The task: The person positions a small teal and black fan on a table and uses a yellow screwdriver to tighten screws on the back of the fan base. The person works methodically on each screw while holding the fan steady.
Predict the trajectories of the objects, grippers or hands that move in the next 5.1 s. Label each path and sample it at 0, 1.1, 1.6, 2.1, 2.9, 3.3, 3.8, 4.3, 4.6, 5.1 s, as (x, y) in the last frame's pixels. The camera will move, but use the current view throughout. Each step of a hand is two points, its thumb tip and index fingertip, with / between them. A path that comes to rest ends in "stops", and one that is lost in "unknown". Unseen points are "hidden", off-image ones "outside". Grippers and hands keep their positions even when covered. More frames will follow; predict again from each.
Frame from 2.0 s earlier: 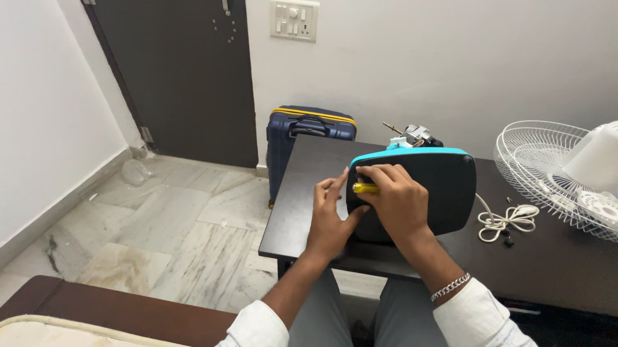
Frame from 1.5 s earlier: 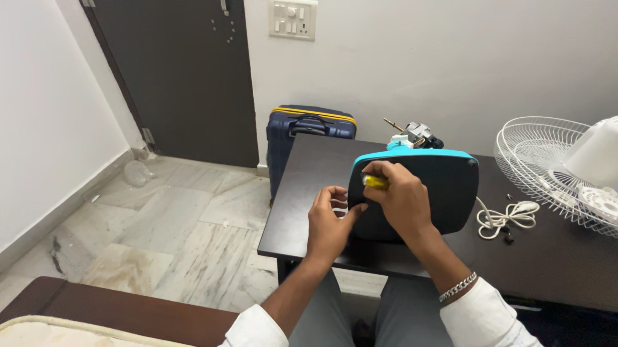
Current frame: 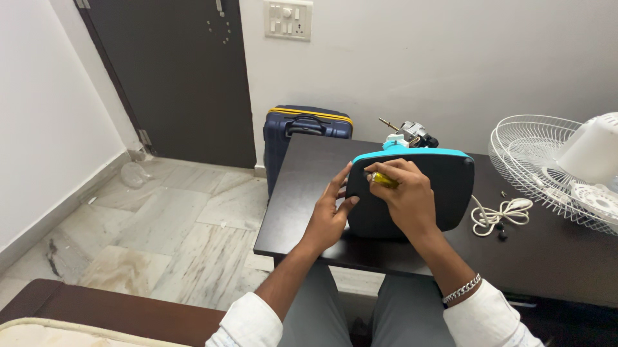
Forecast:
yellow screwdriver: (380, 179) (371, 172) (368, 167) (369, 169) (373, 169) (374, 173) (403, 197) (374, 201) stops
right hand: (369, 183)/(368, 168) (358, 178)/(363, 161) (352, 169)/(367, 160) (354, 168)/(366, 161) (354, 169)/(367, 168) (353, 169)/(362, 166) (391, 182)/(386, 186) (358, 197)/(370, 189) stops

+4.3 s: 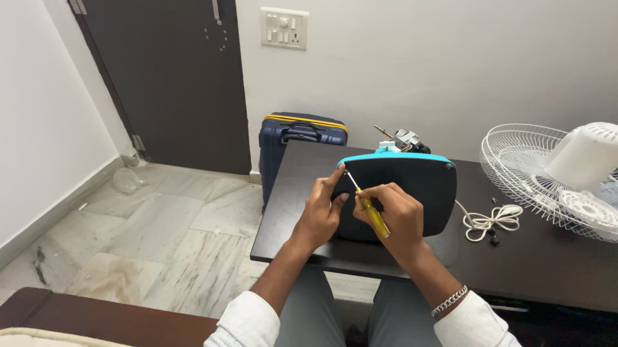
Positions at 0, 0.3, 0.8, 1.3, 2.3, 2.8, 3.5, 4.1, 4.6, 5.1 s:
yellow screwdriver: (368, 205) (367, 205) (367, 203) (360, 200) (329, 208) (335, 208) (343, 206) (347, 205) (346, 199) (345, 195)
left hand: (345, 196)/(343, 164) (345, 197)/(343, 164) (347, 197)/(344, 164) (348, 189)/(346, 166) (345, 178)/(345, 168) stops
right hand: (352, 201)/(364, 193) (350, 202)/(362, 195) (348, 199)/(362, 193) (345, 192)/(357, 192) (337, 223)/(319, 210) (339, 229)/(327, 224) (346, 227)/(339, 217) (349, 228)/(340, 213) (351, 220)/(331, 218) (347, 218)/(335, 210)

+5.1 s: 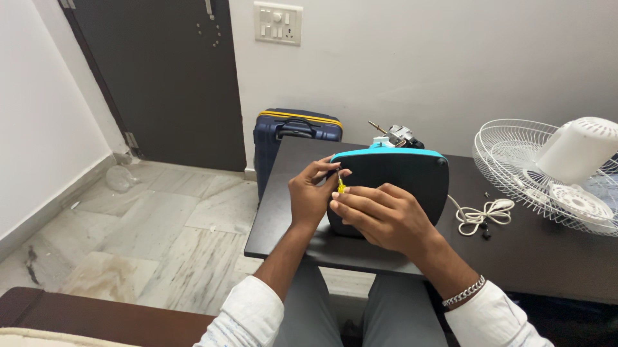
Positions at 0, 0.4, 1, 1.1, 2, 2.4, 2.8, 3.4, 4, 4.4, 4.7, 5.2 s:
right hand: (343, 213)/(332, 205) (343, 221)/(328, 222) (343, 218)/(327, 218) (345, 220)/(329, 219) (345, 216)/(332, 217) (341, 213)/(329, 217) (336, 216)/(324, 219) (343, 216)/(333, 215) (345, 216)/(337, 214) stops

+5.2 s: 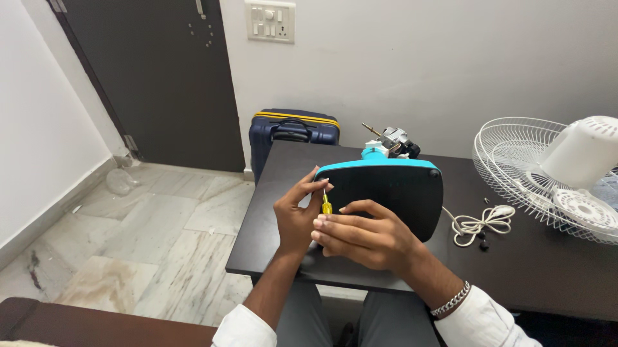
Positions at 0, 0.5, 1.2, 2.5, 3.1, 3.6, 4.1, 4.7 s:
right hand: (322, 247)/(315, 239) (326, 239)/(316, 236) (333, 234)/(325, 229) (336, 244)/(330, 243) (333, 243)/(330, 236) (330, 244)/(313, 237) stops

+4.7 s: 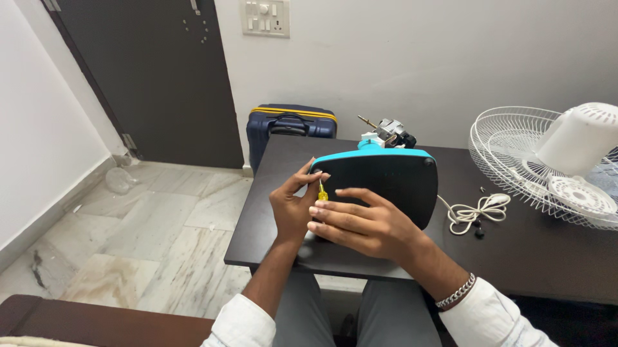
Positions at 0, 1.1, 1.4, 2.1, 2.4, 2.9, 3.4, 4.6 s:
teal and black fan body: (374, 193) (376, 191) (376, 191) (377, 192) (378, 191) (374, 192) (362, 188) (357, 188)
yellow screwdriver: (323, 197) (324, 197) (325, 202) (338, 207) (342, 216) (429, 250) (514, 239) (423, 243)
small black rubber foot with screw: (318, 173) (320, 171) (320, 171) (322, 172) (323, 173) hidden hidden (301, 161)
small black rubber foot with screw: (479, 232) (479, 232) (479, 232) (479, 232) (479, 232) (479, 232) (479, 232) (403, 237)
left hand: (322, 179)/(321, 175) (322, 178)/(321, 174) (321, 177)/(322, 172) (326, 177)/(325, 171) (332, 180)/(322, 163) (327, 173)/(319, 166) (328, 167)/(310, 159) (303, 219)/(296, 193)
right hand: (325, 232)/(311, 225) (324, 233)/(309, 224) (327, 235)/(316, 229) (330, 233)/(316, 232) (336, 238)/(344, 229) (399, 246)/(412, 237) (493, 237)/(492, 222) (404, 247)/(402, 235)

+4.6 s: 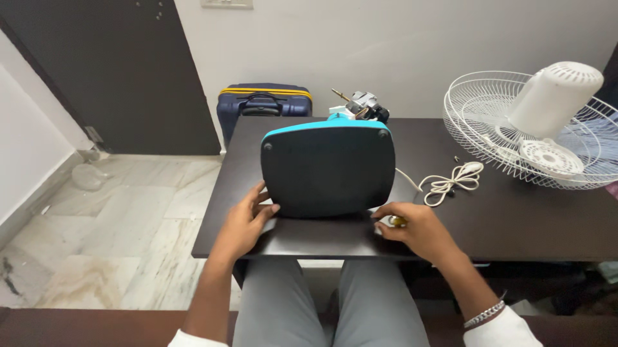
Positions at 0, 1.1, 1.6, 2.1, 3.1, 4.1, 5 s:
teal and black fan body: (328, 171) (362, 162) (362, 161) (363, 160) (360, 165) (364, 171) (356, 174)
yellow screwdriver: (397, 222) (339, 219) (334, 217) (334, 213) (330, 214) (326, 217) (366, 225)
small black rubber foot with screw: (268, 147) (309, 135) (309, 134) (310, 133) (306, 139) (315, 143) (301, 155)
small black rubber foot with screw: (375, 218) (308, 212) (303, 210) (303, 207) (301, 210) (302, 215) (305, 221)
left hand: (274, 207)/(266, 180) (304, 197)/(303, 183) (301, 200)/(304, 181) (304, 200)/(304, 181) (303, 203)/(303, 186) (305, 205)/(302, 185) (311, 226)/(297, 180)
right hand: (378, 228)/(376, 215) (318, 217)/(318, 207) (313, 216)/(317, 207) (309, 213)/(316, 206) (308, 215)/(313, 209) (308, 217)/(316, 212) (352, 212)/(346, 206)

